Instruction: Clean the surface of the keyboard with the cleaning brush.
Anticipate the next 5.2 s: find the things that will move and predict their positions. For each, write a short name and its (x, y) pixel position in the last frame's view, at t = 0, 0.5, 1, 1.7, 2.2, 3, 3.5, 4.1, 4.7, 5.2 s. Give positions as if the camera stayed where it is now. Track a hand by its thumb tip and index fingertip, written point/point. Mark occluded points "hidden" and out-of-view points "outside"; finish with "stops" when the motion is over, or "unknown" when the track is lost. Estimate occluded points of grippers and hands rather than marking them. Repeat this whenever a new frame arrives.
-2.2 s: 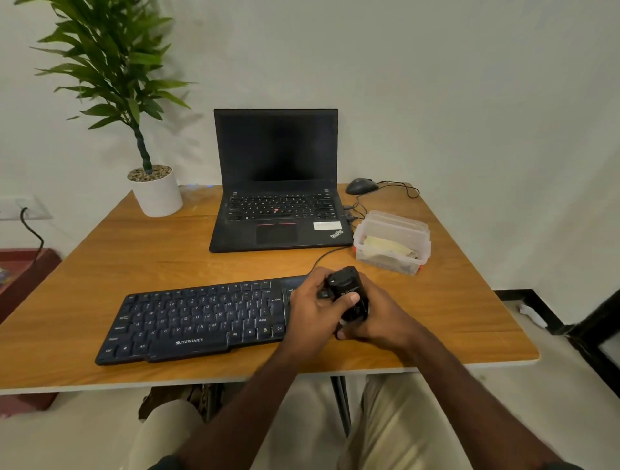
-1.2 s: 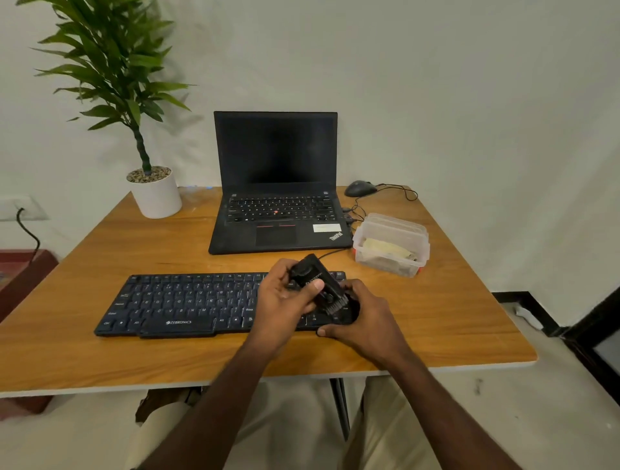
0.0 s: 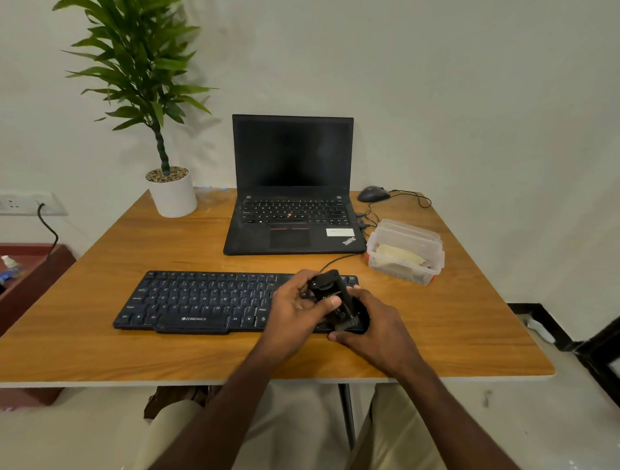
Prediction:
black cleaning brush: (335, 298) (286, 280) (304, 278) (269, 294) (276, 264) (280, 261) (276, 280) (274, 287) (272, 282) (313, 273)
left hand: (335, 299)/(331, 283) (289, 285)/(283, 264) (304, 277)/(298, 261) (275, 288)/(269, 266) (284, 268)/(271, 232) (287, 269)/(272, 236) (284, 288)/(280, 252) (280, 294)/(273, 258) (273, 284)/(262, 253) (323, 283)/(316, 248)

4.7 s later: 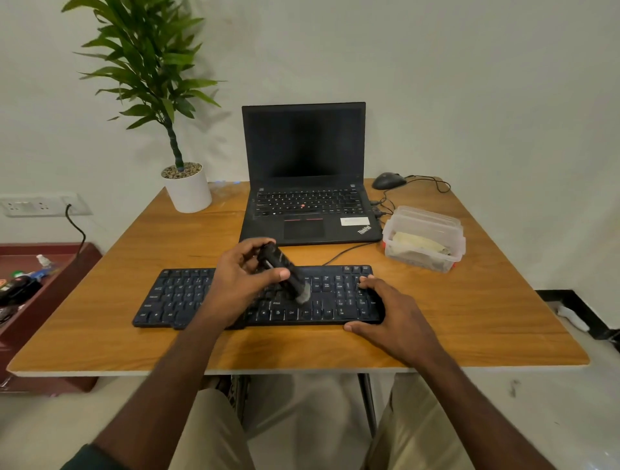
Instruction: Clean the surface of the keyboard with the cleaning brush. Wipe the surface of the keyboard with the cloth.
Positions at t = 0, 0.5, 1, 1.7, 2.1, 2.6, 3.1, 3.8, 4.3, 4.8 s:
black cleaning brush: (286, 273) (327, 263) (320, 293) (318, 291) (385, 286) (430, 296) stops
pale yellow cloth: (418, 244) (418, 244) (418, 244) (418, 244) (418, 244) (418, 244) (418, 244) (429, 246) (439, 238) (386, 262)
left hand: (286, 276)/(274, 244) (337, 273)/(329, 238) (323, 295)/(315, 259) (319, 296)/(312, 261) (387, 302)/(366, 262) (419, 296)/(423, 267) (379, 271)/(378, 262) (421, 250)/(425, 236) (430, 243)/(424, 233) (399, 250)/(397, 248)
right hand: (345, 326)/(360, 281) (345, 326)/(361, 281) (344, 327)/(360, 282) (345, 328)/(360, 283) (436, 293)/(428, 286) (455, 289)/(444, 288) (407, 293)/(402, 289) (444, 271)/(439, 268) (450, 269)/(446, 267) (412, 248)/(422, 240)

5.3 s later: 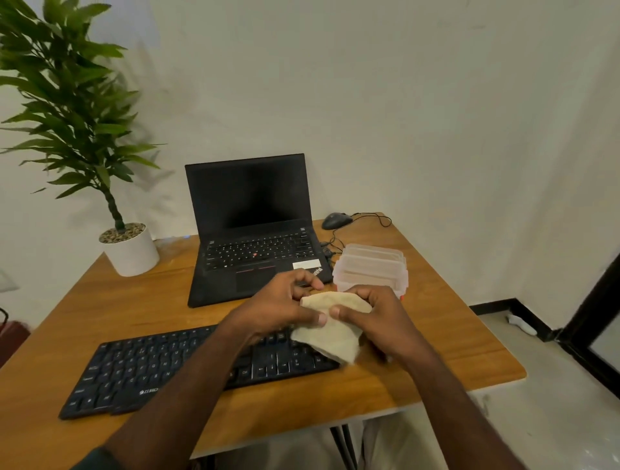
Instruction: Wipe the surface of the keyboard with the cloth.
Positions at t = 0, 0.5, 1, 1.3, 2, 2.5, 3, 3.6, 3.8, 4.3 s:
black wired keyboard: (205, 360) (205, 360) (205, 360) (205, 360) (205, 360) (232, 358) (247, 358) (252, 355) (253, 355) (260, 353)
pale yellow cloth: (333, 325) (310, 320) (313, 318) (318, 323) (218, 334) (30, 378) (100, 380) (151, 346) (60, 364) (129, 361)
left hand: (323, 321)/(321, 294) (312, 288)/(312, 295) (317, 302)/(320, 296) (313, 300)/(326, 308) (189, 319)/(204, 310) (25, 367)/(23, 361) (125, 383)/(125, 355) (147, 335)/(160, 332) (28, 355)/(48, 350) (157, 366)/(161, 348)
right hand: (332, 307)/(336, 303) (295, 338)/(307, 291) (302, 331)/(312, 279) (316, 309)/(315, 281) (248, 341)/(254, 288) (226, 390)/(212, 357) (248, 387)/(233, 358) (247, 387)/(233, 360) (249, 388)/(234, 359) (251, 390)/(236, 359)

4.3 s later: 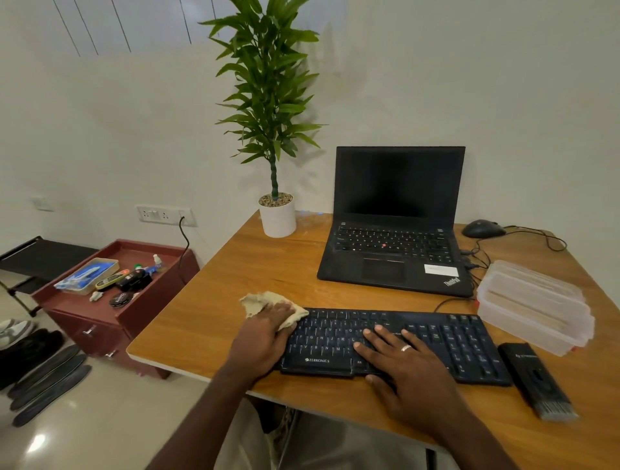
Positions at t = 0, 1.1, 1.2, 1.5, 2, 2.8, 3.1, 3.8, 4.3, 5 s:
black wired keyboard: (378, 345) (371, 339) (371, 339) (368, 339) (367, 340) (370, 340) (341, 339) (342, 324) (343, 324) (337, 323)
pale yellow cloth: (273, 309) (270, 308) (278, 308) (314, 307) (259, 271) (387, 304) (346, 279) (389, 304) (363, 251) (411, 310)
left hand: (294, 322)/(296, 307) (298, 311)/(290, 293) (305, 309)/(298, 295) (342, 315)/(339, 299) (265, 265)/(272, 273) (409, 308)/(406, 312) (344, 264)/(346, 270) (422, 316)/(414, 306) (360, 232)/(369, 239) (455, 315)/(441, 320)
right hand: (368, 377)/(358, 342) (367, 372)/(358, 338) (369, 372)/(359, 338) (369, 372)/(358, 339) (394, 376)/(388, 342) (392, 374)/(384, 343) (360, 371)/(354, 344) (407, 368)/(408, 328) (406, 368)/(408, 328) (411, 367)/(404, 351)

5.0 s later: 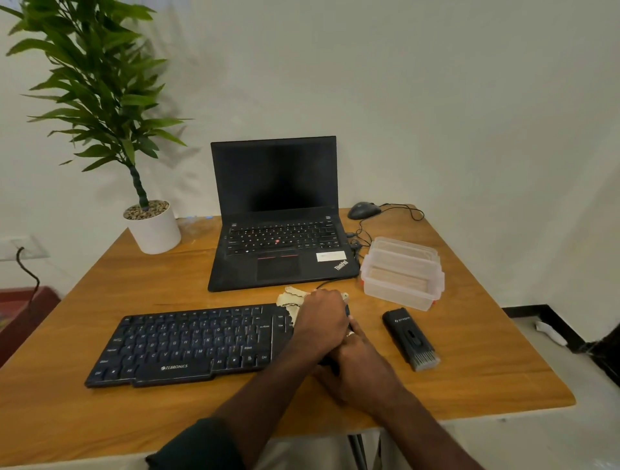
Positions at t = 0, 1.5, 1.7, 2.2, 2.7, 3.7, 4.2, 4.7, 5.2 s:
black wired keyboard: (228, 340) (243, 336) (246, 336) (248, 336) (253, 337) stops
pale yellow cloth: (306, 302) (320, 295) (268, 288) (123, 330) (144, 318) (153, 317) (182, 311) (92, 298) (206, 317)
left hand: (344, 298)/(334, 305) (323, 287)/(330, 300) (249, 270)/(262, 269) (143, 327)/(148, 318) (165, 314)/(174, 328) (175, 316)/(170, 310) (158, 289)/(175, 295) (96, 299)/(93, 293) (207, 328)/(219, 297)
right hand: (309, 362)/(304, 346) (318, 364)/(311, 330) (324, 366)/(316, 332) (248, 385)/(253, 345) (250, 383)/(251, 341) (256, 382)/(256, 345) stops

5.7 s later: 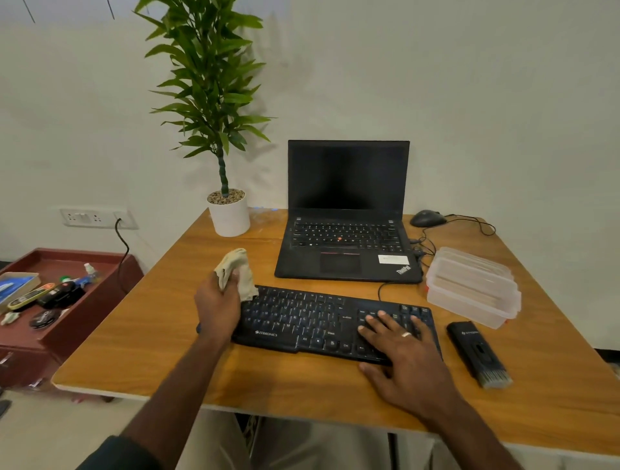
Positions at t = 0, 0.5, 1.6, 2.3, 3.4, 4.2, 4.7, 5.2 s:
black wired keyboard: (320, 323) (320, 324) (309, 329) (299, 332) (297, 323) (295, 317) stops
pale yellow cloth: (236, 273) (329, 300) (350, 318) (369, 321) (381, 314) (326, 278) (390, 325) (204, 280)
left hand: (233, 273)/(232, 269) (326, 303)/(333, 285) (339, 327)/(360, 309) (370, 332)/(377, 302) (386, 329)/(395, 301) (320, 270)/(321, 265) (389, 332)/(395, 324) (202, 279)/(203, 271)
right hand: (360, 365)/(359, 329) (361, 362)/(359, 329) (370, 365)/(370, 326) (376, 366)/(403, 319) (387, 367)/(413, 318) (384, 358)/(408, 317) (388, 360)/(415, 315) (334, 355)/(342, 318)

